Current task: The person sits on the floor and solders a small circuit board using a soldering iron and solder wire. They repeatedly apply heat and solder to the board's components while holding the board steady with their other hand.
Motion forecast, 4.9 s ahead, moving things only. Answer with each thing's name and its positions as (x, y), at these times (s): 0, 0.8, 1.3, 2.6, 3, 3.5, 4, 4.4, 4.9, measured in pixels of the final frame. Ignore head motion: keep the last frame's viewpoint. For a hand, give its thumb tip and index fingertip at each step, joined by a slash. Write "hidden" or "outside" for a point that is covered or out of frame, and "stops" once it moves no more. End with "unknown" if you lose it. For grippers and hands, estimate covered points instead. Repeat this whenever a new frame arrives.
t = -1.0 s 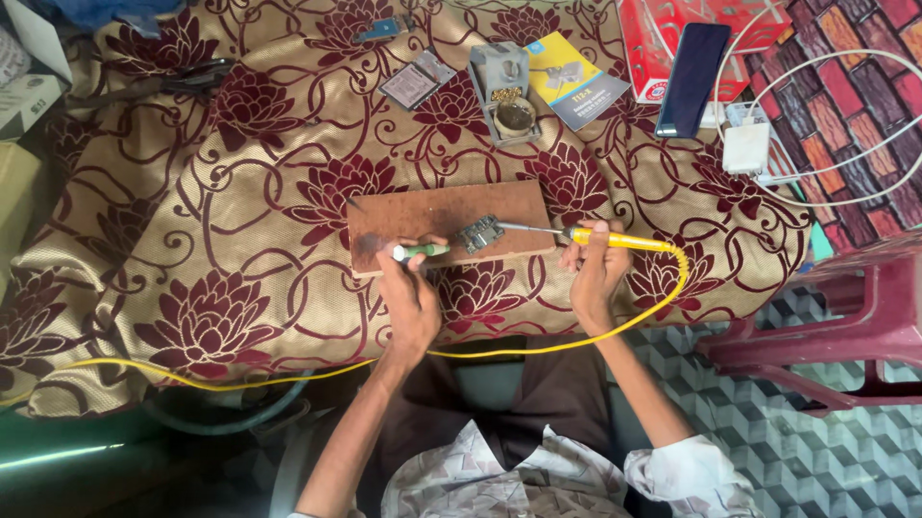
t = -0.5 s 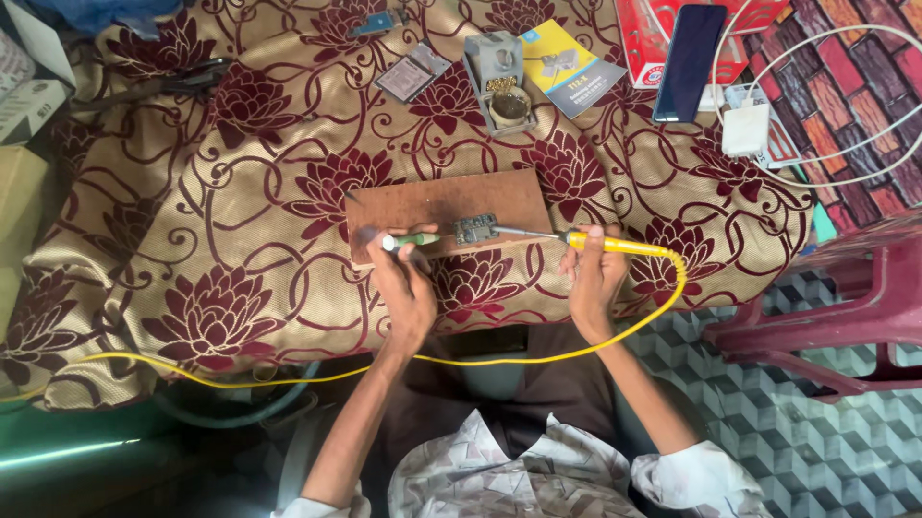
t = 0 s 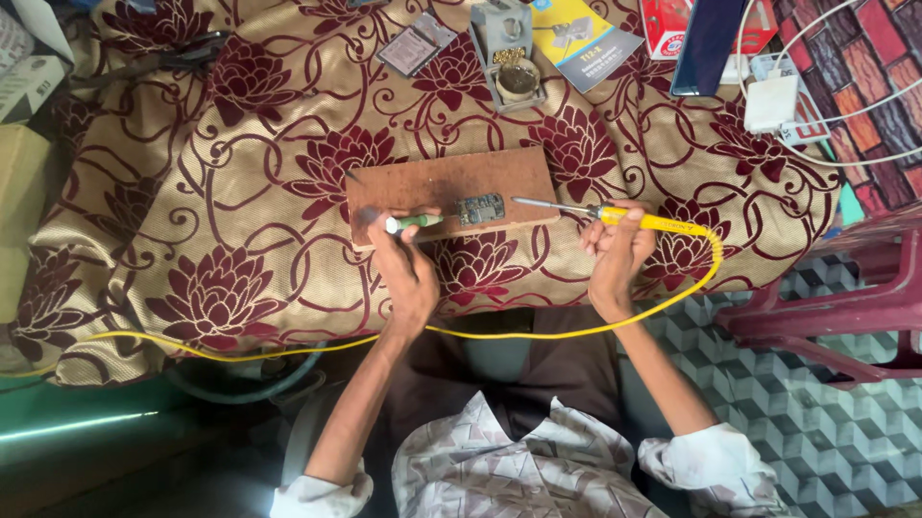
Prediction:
yellow soldering iron: (617, 216) (612, 206) (611, 215) (596, 211) (596, 213) (600, 218) (576, 201) (569, 205) (611, 187)
green screwdriver with white cap: (413, 222) (419, 234) (415, 239) (408, 235) (413, 232) (424, 230) (433, 232) (437, 228) (437, 222)
left hand: (404, 227)/(404, 208) (406, 238)/(411, 222) (403, 253)/(403, 229) (399, 239)/(394, 225) (404, 236)/(405, 222) (413, 239)/(414, 220) (424, 241)/(424, 218) (426, 243)/(429, 224) (430, 226)/(431, 215)
right hand: (640, 195)/(612, 192) (631, 180)/(609, 182) (633, 200)/(612, 201) (609, 191)/(590, 196) (606, 191)/(594, 202) (603, 202)/(598, 213) (564, 196)/(573, 208) (547, 188)/(567, 213) (603, 179)/(610, 180)

